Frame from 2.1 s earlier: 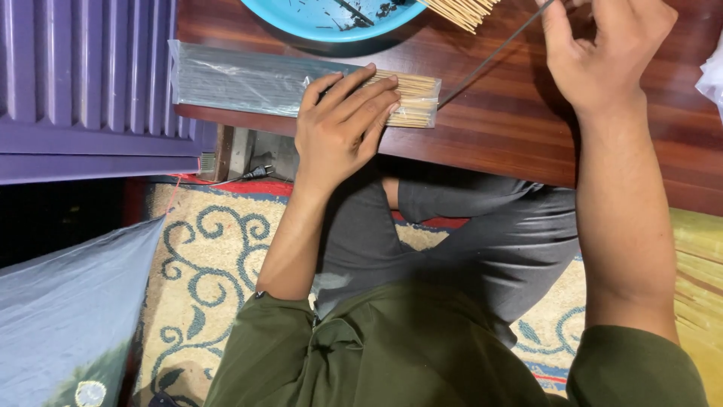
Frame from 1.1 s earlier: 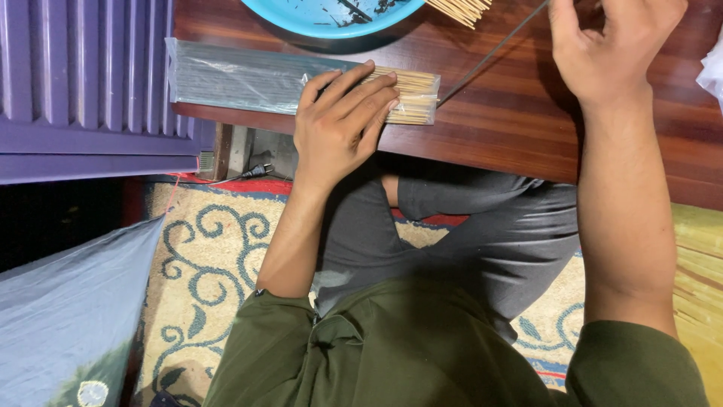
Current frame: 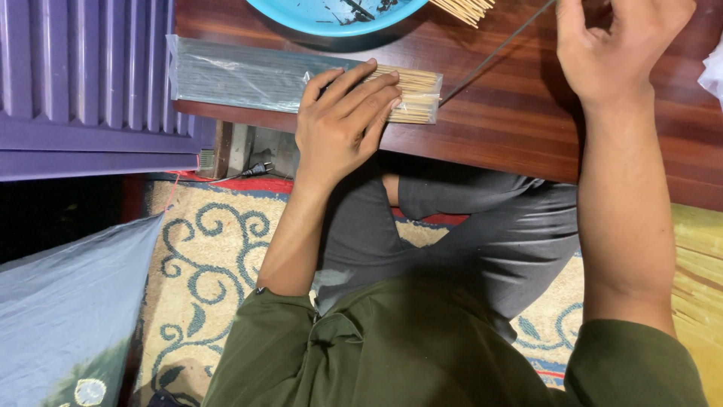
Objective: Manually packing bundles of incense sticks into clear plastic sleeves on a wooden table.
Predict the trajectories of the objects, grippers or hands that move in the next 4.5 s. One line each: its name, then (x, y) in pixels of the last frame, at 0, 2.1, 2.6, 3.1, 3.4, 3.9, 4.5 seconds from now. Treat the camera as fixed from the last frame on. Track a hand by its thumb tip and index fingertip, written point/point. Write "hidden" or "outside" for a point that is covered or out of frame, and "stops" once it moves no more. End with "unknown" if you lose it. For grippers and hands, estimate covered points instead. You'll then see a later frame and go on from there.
clear plastic sleeve of incense sticks: (304, 81) (300, 82) (303, 78) (298, 79) (295, 79) (296, 86) (285, 82)
left hand: (391, 99)/(399, 90) (426, 97)/(427, 74) (398, 103)/(404, 88) (393, 98)/(398, 89) (391, 96)/(394, 88) (421, 92)/(401, 65) (414, 98)/(399, 70)

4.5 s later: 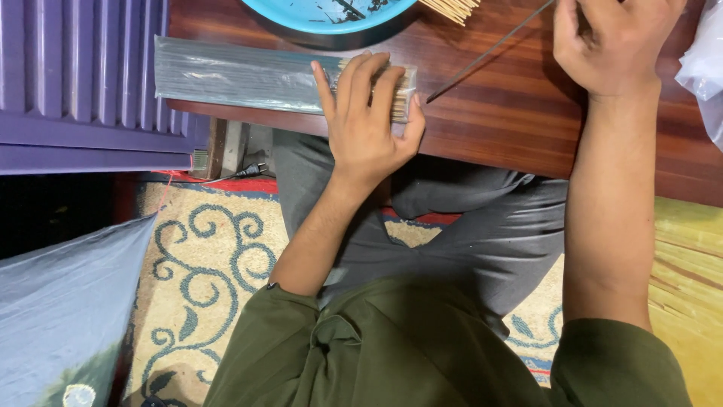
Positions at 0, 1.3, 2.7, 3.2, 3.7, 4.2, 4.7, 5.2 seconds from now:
single incense stick: (526, 23) (515, 27) (511, 31) (461, 74) (430, 95) (459, 98) (410, 110) (405, 109)
left hand: (413, 97)/(398, 69) (392, 99)/(396, 88) (391, 99)/(392, 86) (391, 101)/(392, 84) (383, 104)/(392, 84) (382, 102)/(391, 85) (385, 104)/(391, 85) (388, 105)/(390, 84)
right hand: outside/(579, 7) outside/(563, 21) (527, 24)/(523, 6) (468, 64)/(472, 65) (441, 89)/(443, 84) (494, 109)/(484, 89) (454, 124)/(438, 104) (452, 123)/(432, 96)

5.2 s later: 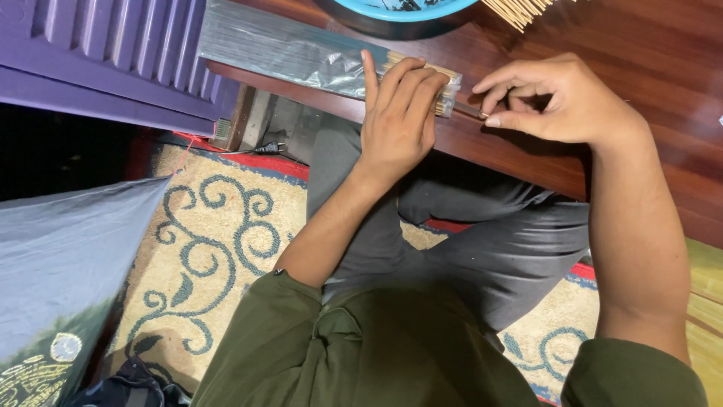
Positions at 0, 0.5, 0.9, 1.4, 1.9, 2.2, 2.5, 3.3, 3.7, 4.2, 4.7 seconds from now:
clear plastic sleeve of incense sticks: (329, 62) (330, 65) (333, 66) (332, 67) (330, 65) (328, 63) (330, 64) (361, 78) (370, 78) (425, 79) (486, 84)
single incense stick: (450, 104) (429, 98) (428, 100) (422, 102) (389, 79) (412, 80) (407, 81) hidden hidden hidden hidden
left hand: (435, 97)/(443, 75) (434, 95)/(443, 77) (435, 99)/(446, 81) (434, 101)/(444, 80) (435, 100)/(443, 78) (432, 93)/(441, 72) (432, 99)/(443, 76) (461, 107)/(479, 91) (474, 129)/(480, 89) (401, 88)/(421, 41) (437, 86)/(465, 39)
right hand: (496, 125)/(481, 94) (498, 126)/(481, 91) (497, 127)/(481, 91) (496, 135)/(473, 96) (492, 127)/(480, 94) (531, 129)/(509, 100) (529, 119)/(511, 85) (489, 107)/(488, 81) (499, 100)/(499, 89) (561, 82)/(571, 67) (605, 56)/(574, 39)

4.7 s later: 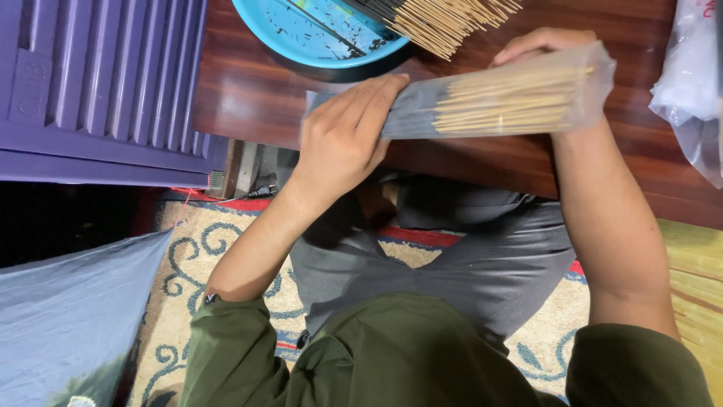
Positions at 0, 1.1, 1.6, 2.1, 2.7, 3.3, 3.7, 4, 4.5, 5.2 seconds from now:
clear plastic sleeve of incense sticks: (435, 107) (466, 23) (449, 28) (451, 39) (448, 31) (456, 36) (458, 44) (464, 46) (468, 41) (467, 20)
left hand: (387, 116)/(398, 75) (470, 84)/(468, 61) (450, 99)/(444, 61) (449, 104)/(440, 79) (438, 97)/(427, 56) (438, 98)/(430, 62) (439, 100)/(431, 66) (440, 102)/(431, 64) (444, 101)/(437, 70) (446, 91)/(438, 58)
right hand: (539, 68)/(511, 56) (455, 106)/(460, 88) (452, 108)/(445, 85) (450, 119)/(442, 91) (452, 115)/(447, 89) (452, 116)/(448, 90) (452, 115)/(453, 91) (452, 114)/(453, 91) (455, 115)/(456, 94) (456, 107)/(455, 85)

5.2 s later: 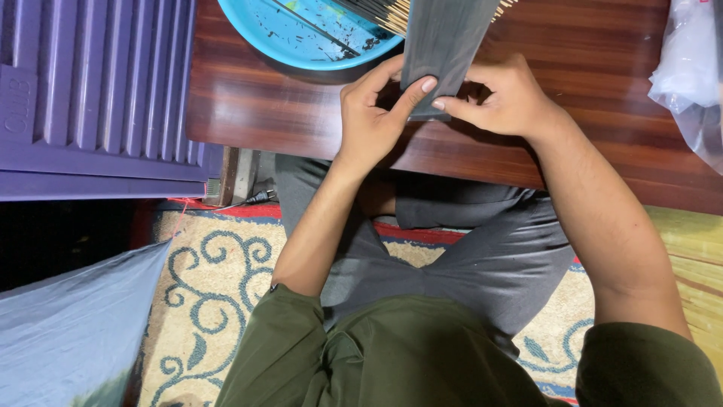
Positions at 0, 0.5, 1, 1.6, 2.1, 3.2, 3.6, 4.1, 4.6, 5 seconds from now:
clear plastic sleeve of incense sticks: (450, 17) (444, 13) (438, 15) (447, 0) outside (470, 22) (470, 27) (452, 7) (444, 9) (465, 31)
left hand: (431, 88)/(422, 55) (432, 85)/(422, 49) (432, 86)/(419, 49) (435, 93)/(424, 50) (437, 96)/(426, 47) (435, 100)/(427, 59) (436, 100)/(428, 67) (433, 99)/(426, 68) (441, 106)/(427, 61) (439, 119)/(437, 75)
right hand: (444, 104)/(441, 82) (444, 100)/(442, 78) (441, 107)/(442, 87) (442, 112)/(444, 92) (442, 113)/(443, 91) (449, 99)/(448, 81) (450, 99)/(450, 81) (450, 110)/(459, 96) (451, 114)/(455, 100) (503, 75)/outside

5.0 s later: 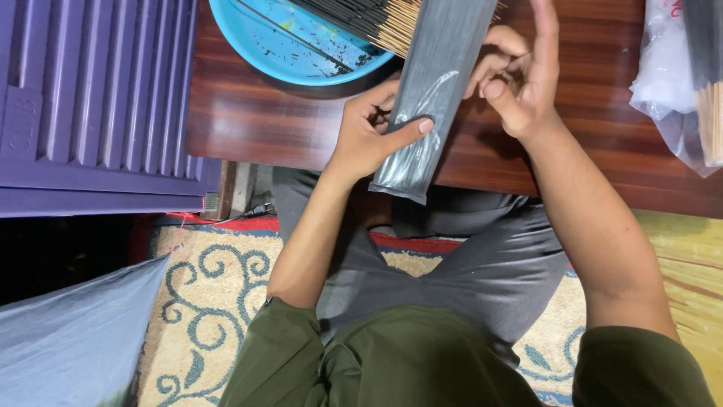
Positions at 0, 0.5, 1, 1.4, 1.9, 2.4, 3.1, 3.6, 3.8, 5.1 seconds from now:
clear plastic sleeve of incense sticks: (448, 47) (478, 70) (468, 87) (433, 97) (379, 122) (370, 136) stops
left hand: (428, 131)/(423, 89) (434, 148)/(441, 111) (413, 154)/(425, 119) (362, 155)/(379, 129) (314, 147)/(325, 126) (312, 149)/(327, 118) (309, 141)/(320, 115) (358, 167)/(332, 113) (345, 158)/(335, 112) (369, 180)/(346, 120)
right hand: (488, 87)/outside (510, 68)/(498, 4) (553, 20)/outside (538, 23)/outside (476, 102)/(468, 83) (471, 129)/(461, 114) (462, 117)/(456, 106) (365, 164)/(362, 114) (360, 168)/(356, 119) (378, 178)/(378, 129)

